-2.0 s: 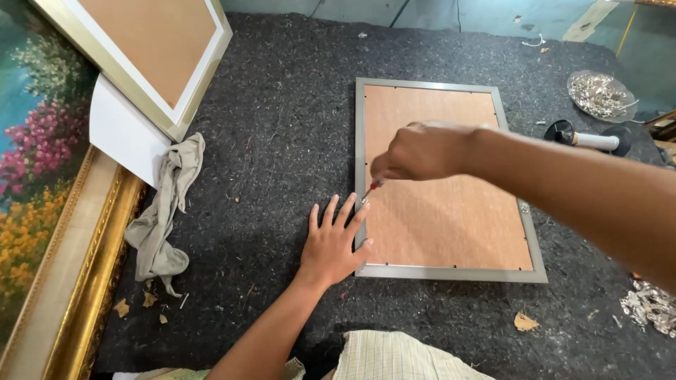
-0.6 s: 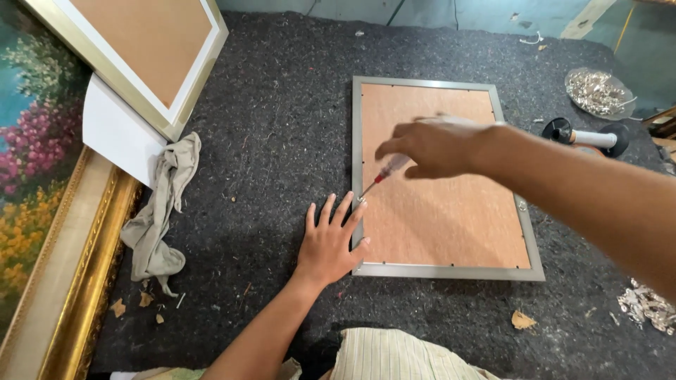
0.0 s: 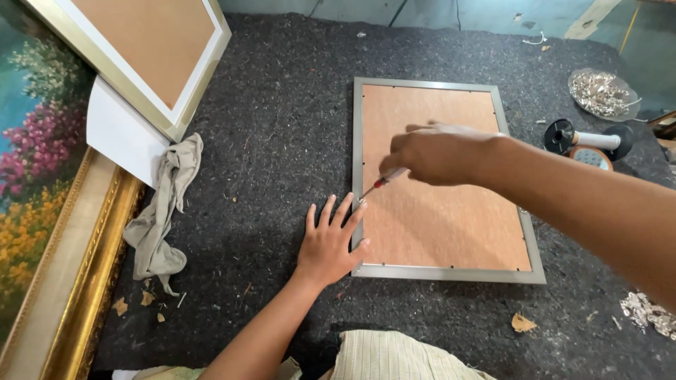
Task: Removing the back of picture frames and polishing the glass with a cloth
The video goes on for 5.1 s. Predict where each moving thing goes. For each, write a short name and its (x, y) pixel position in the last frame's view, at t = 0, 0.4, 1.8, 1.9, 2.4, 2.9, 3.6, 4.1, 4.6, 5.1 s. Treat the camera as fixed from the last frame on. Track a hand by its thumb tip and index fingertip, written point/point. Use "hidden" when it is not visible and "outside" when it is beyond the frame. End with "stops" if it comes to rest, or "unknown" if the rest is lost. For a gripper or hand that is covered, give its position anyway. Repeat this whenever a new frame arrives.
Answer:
right hand: (405, 180)/(383, 172) (383, 166)/(396, 168) (368, 173)/(376, 177) (378, 161)/(395, 175) (378, 169)/(386, 173) (371, 166)/(387, 176) (391, 163)/(403, 176) (385, 171)/(392, 176) (381, 162)/(393, 169) (381, 159)/(397, 171)

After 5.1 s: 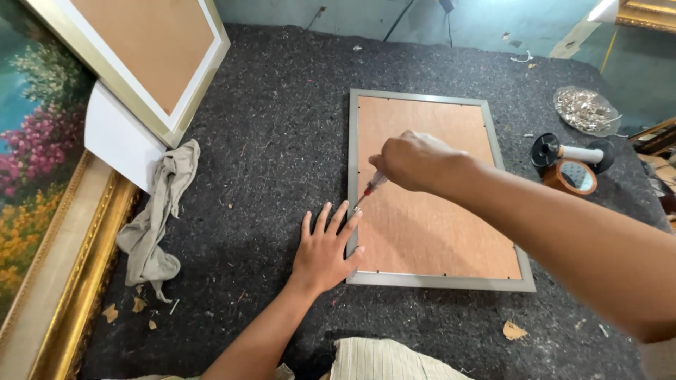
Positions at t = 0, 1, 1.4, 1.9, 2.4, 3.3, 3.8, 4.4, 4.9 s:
right hand: (377, 166)/(392, 178) (376, 173)/(386, 182) (376, 192)/(376, 186) (381, 185)/(375, 188) (391, 184)/(383, 184) (381, 174)/(391, 178) (374, 183)/(383, 191) (377, 172)/(382, 175) (384, 193)/(378, 187)

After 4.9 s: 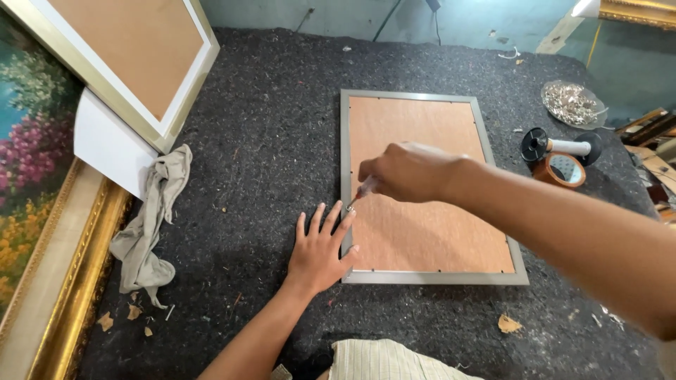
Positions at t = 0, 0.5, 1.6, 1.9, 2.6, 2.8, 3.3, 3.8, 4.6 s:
right hand: (375, 191)/(369, 185) (374, 176)/(373, 177) (383, 183)/(377, 189) (364, 169)/(381, 153) (358, 182)/(360, 190) (363, 172)/(377, 186) (364, 178)/(374, 183) (364, 180)/(367, 186) (378, 186)/(368, 176)

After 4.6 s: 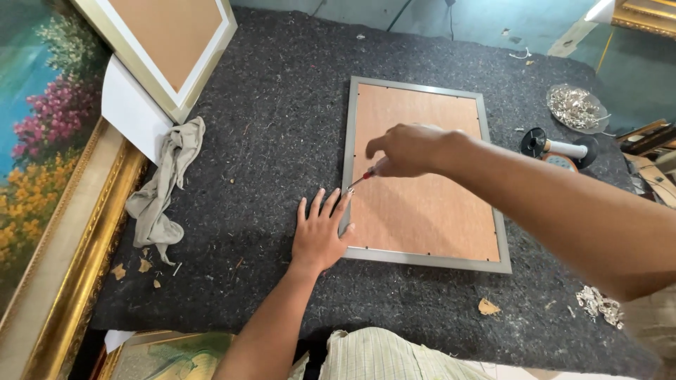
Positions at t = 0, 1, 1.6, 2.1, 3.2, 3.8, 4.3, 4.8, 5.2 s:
red and clear-handled screwdriver: (372, 173) (373, 169) (389, 189) (478, 256) (541, 237) (540, 243) stops
pale gold picture frame with white mat and brown backing: (421, 170) (421, 170) (421, 170) (425, 173) (464, 176) (471, 170) (522, 129) (396, 141) (369, 167)
left hand: (352, 225)/(350, 194) (354, 224)/(352, 193) (353, 224)/(352, 192) (357, 229)/(354, 197) (528, 287)/(509, 275) (491, 294)/(488, 251) (554, 206)/(551, 173) (378, 207)/(359, 186) (332, 249)/(329, 231)
right hand: (378, 169)/(370, 160) (372, 156)/(390, 170) (407, 172)/(406, 196) (497, 272)/(477, 258) (587, 249)/(570, 243) (541, 224)/(525, 219) (670, 157)/(646, 157) (467, 203)/(454, 194) (465, 206)/(453, 211)

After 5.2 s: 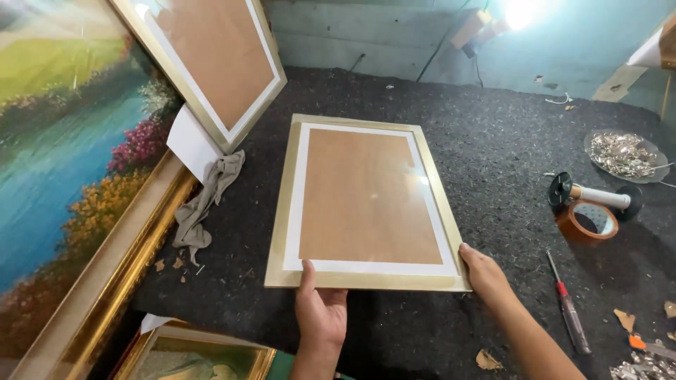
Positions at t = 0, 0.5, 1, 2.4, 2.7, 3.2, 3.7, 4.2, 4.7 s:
pale gold picture frame with white mat and brown backing: (365, 197) (396, 204) (394, 203) stops
bunch of clear plastic film strips: hidden hidden hidden (402, 223) (402, 217) (426, 233) (423, 211) (373, 202) hidden
left hand: (304, 261)/(312, 248) (355, 282)/(370, 313) (310, 276)/(306, 272) (423, 269)/(421, 284) (408, 262)/(418, 274) (462, 273)/(460, 288) (443, 220)/(460, 228) (411, 217)/(420, 228) unknown
right hand: (463, 245)/(457, 249) (496, 274)/(489, 281) (486, 291)/(491, 277) (424, 295)/(414, 298) (478, 311)/(466, 293) (475, 268)/(470, 261) (484, 232)/(478, 226) (463, 156)/(453, 156) (454, 113)/(445, 116)

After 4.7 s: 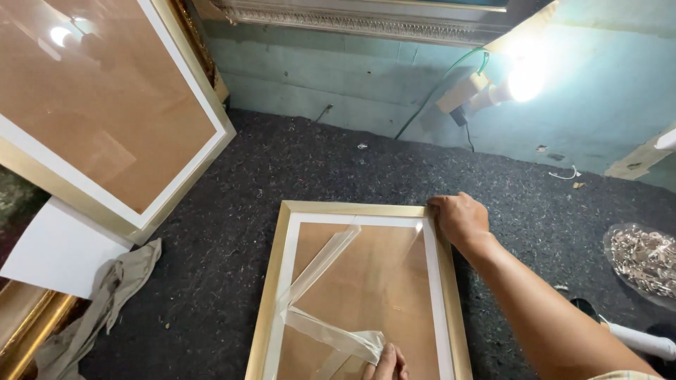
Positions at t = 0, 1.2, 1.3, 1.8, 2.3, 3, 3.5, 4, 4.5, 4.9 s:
right hand: (439, 203)/(427, 202) outside outside outside outside outside outside outside outside outside

